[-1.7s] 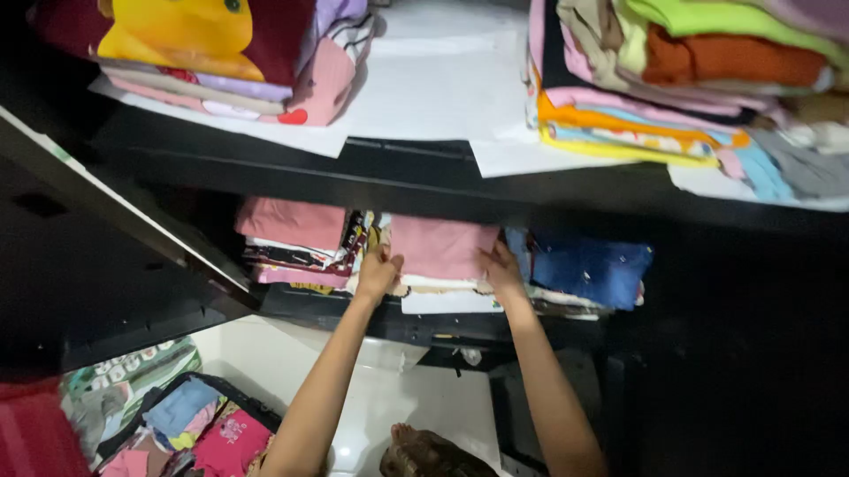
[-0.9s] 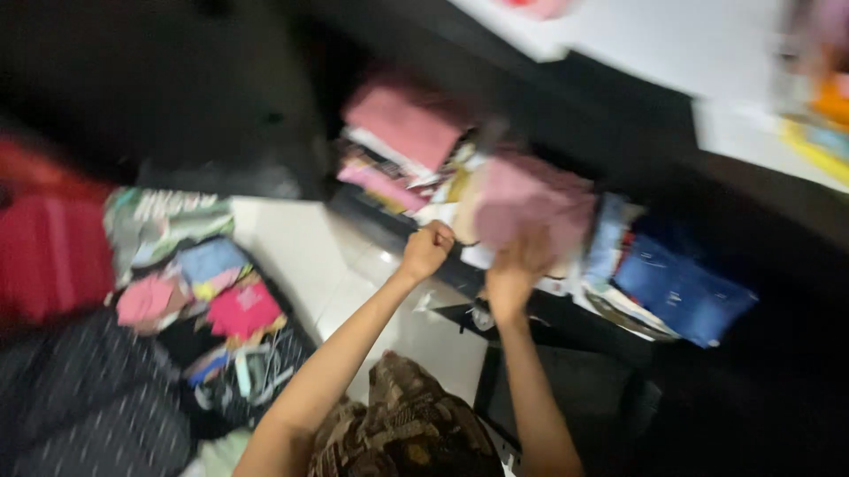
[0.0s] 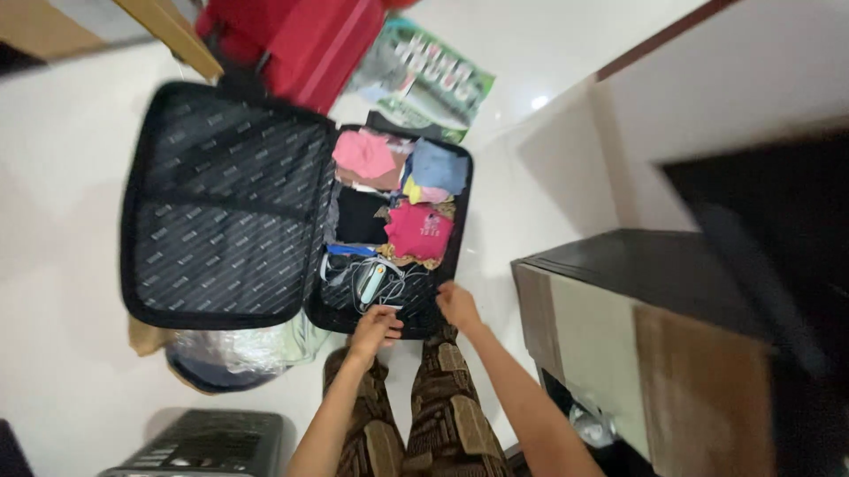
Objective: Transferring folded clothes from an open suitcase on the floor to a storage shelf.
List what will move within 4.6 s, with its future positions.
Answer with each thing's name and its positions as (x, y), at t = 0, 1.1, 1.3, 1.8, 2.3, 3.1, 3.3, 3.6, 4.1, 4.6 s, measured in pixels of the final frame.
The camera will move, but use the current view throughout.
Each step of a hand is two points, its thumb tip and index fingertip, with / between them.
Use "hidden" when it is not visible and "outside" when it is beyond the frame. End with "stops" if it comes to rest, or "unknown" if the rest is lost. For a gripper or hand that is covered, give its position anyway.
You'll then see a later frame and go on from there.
hot pink GIRL shirt: (419, 231) (404, 257) (434, 284) (681, 439) outside outside outside outside outside outside
left hand: (392, 314)/(395, 310) (374, 268)/(404, 257) (424, 300)/(432, 275) (670, 455)/(689, 395) outside outside outside outside outside outside
right hand: (440, 293)/(443, 286) (411, 281)/(415, 262) (427, 343)/(425, 305) outside outside outside outside outside outside outside

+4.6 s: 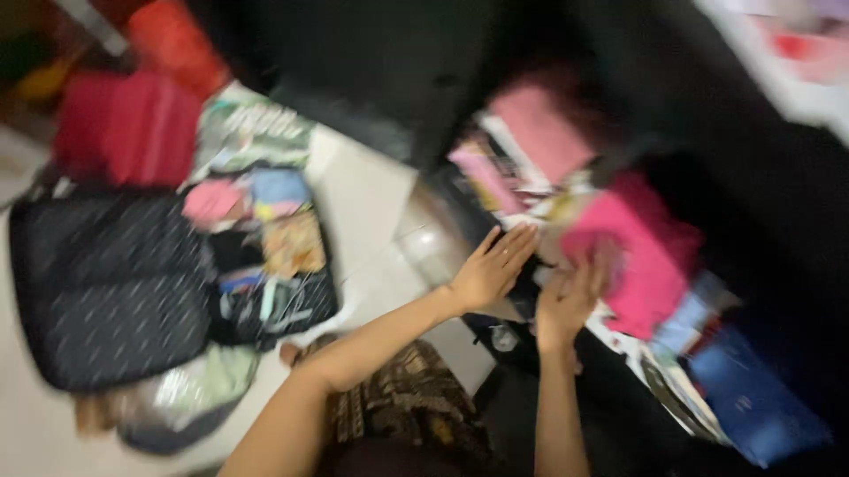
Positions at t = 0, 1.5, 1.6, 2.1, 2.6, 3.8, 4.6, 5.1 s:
yellow floral garment: (293, 244) (277, 279) (280, 281) (283, 282) (294, 277) (278, 299) (344, 326) (684, 346)
left hand: (515, 275)/(534, 236) (291, 302)/(285, 302) (294, 305)/(289, 307) (298, 305)/(292, 306) (296, 313)/(293, 313) (285, 319)/(299, 324) (335, 321)/(348, 303) (626, 283)/(629, 278)
right hand: (566, 263)/(586, 244) (290, 275)/(286, 260) (294, 275)/(304, 266) (300, 269)/(294, 263) (304, 268)/(294, 252) (297, 301)/(305, 302) (418, 329)/(408, 319) (703, 365)/(718, 350)

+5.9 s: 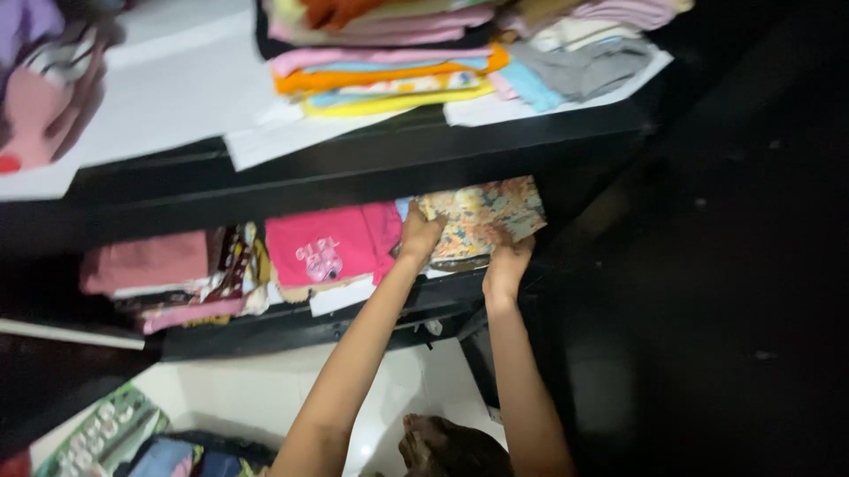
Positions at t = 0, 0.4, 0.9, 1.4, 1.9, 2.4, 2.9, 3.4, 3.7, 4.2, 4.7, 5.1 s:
yellow floral garment: (480, 216) outside stops
blue denim shorts: (219, 464) (219, 464) (219, 464) (219, 464) (228, 462) (237, 461) (248, 443) (246, 464) (264, 456) outside outside outside
gray patterned and lime green clothes bundle: (249, 474) (249, 474) (249, 474) (249, 474) (249, 474) (249, 474) (249, 474) outside (249, 472) outside outside outside
left hand: (445, 214)/(427, 198) (382, 292)/(385, 279) outside outside (287, 473)/(294, 467) (281, 468)/(287, 460) (285, 469)/(294, 460) (294, 468)/(304, 459) (289, 472)/(297, 463) outside/(315, 469) outside outside
right hand: (498, 228)/(520, 214) (426, 278)/(423, 271) outside (282, 435)/(286, 430) (279, 441)/(250, 427) (284, 434)/(265, 429) (273, 421)/(248, 419) (280, 431)/(256, 429) (293, 420)/(279, 429) (249, 464)/(239, 458) outside/(190, 475) (265, 451)/(265, 433)

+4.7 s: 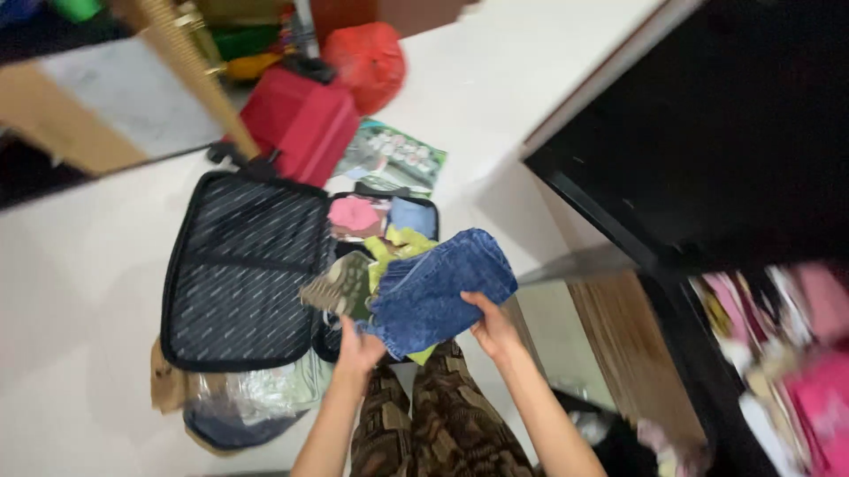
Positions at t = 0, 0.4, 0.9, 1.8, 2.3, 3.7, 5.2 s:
blue denim shorts: (438, 291) (571, 369) (710, 429) (724, 429) (713, 430) outside outside
gray patterned and lime green clothes bundle: (397, 249) (507, 278) (601, 305) (608, 284) (600, 283) (598, 358) (631, 413)
brown and green batik garment: (340, 286) (496, 308) (668, 377) (670, 336) (663, 367) (667, 429) (705, 448)
left hand: (344, 301)/(381, 290) (460, 288)/(504, 310) (610, 309)/(644, 337) (608, 294)/(637, 322) (598, 305)/(633, 328) (617, 323)/(647, 335) (638, 343)/(661, 374)
right hand: (467, 294)/(465, 285) (591, 380)/(585, 360) (724, 442)/(732, 415) (755, 467)/(765, 459) (694, 437)/(680, 401) (811, 401)/(793, 378) (808, 434)/(818, 408)

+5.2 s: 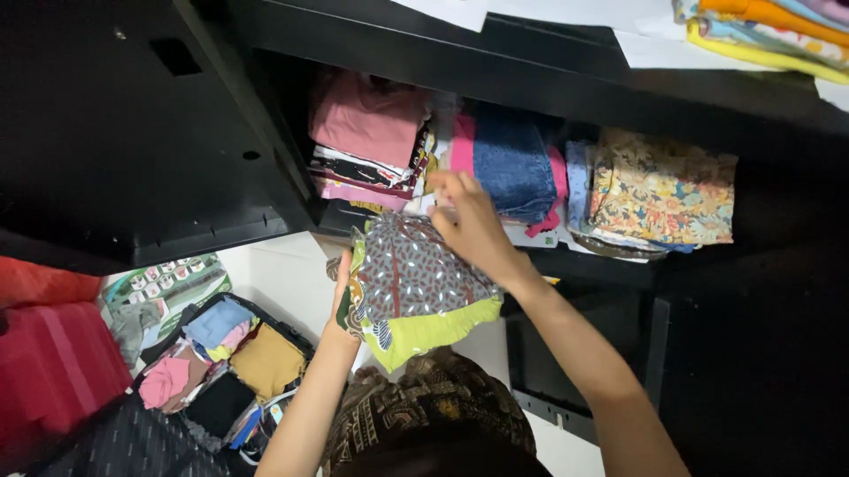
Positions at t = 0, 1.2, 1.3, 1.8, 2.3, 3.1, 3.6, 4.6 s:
gray patterned and lime green clothes bundle: (422, 282) (447, 270) (448, 269) (465, 259) (483, 259) (649, 184) (610, 194) (664, 196)
brown and green batik garment: (349, 302) (367, 288) (368, 288) (372, 288) (383, 274) (458, 276) (457, 278) (469, 265)
left hand: (348, 249)/(391, 247) (374, 230)/(414, 227) (374, 231)/(413, 227) (372, 227)/(410, 222) (382, 218)/(425, 218) (414, 228)/(449, 234) (415, 226)/(447, 232) (422, 213)/(460, 223)
right hand: (428, 214)/(427, 189) (515, 276)/(519, 267) (508, 282)/(512, 279) (508, 235)/(512, 222) (532, 243)/(507, 231) (617, 209)/(632, 187) (615, 197)/(605, 183) (555, 224)/(608, 169)

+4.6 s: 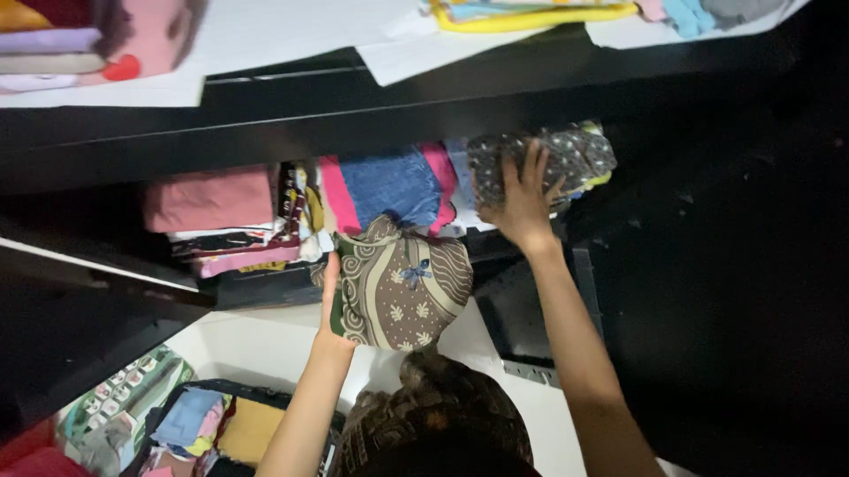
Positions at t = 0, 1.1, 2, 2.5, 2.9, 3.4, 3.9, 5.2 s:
gray patterned and lime green clothes bundle: (540, 164) (516, 194) stops
brown and green batik garment: (398, 288) (403, 212) (397, 223) (374, 226) (359, 269) (391, 249) (398, 239) (435, 221)
left hand: (332, 255)/(376, 250) (332, 252)/(338, 246) (346, 262)/(346, 253) (327, 243)/(334, 236) (333, 260)/(365, 254) (341, 247)/(394, 247) (374, 256)/(404, 254) (349, 295)/(362, 277)
right hand: (476, 214)/(505, 144) (465, 252)/(447, 224) (448, 224)/(456, 208) (404, 255)/(401, 242) (414, 336)/(377, 342) (405, 300)/(389, 259) (423, 210)/(421, 200) (499, 191)/(496, 172)

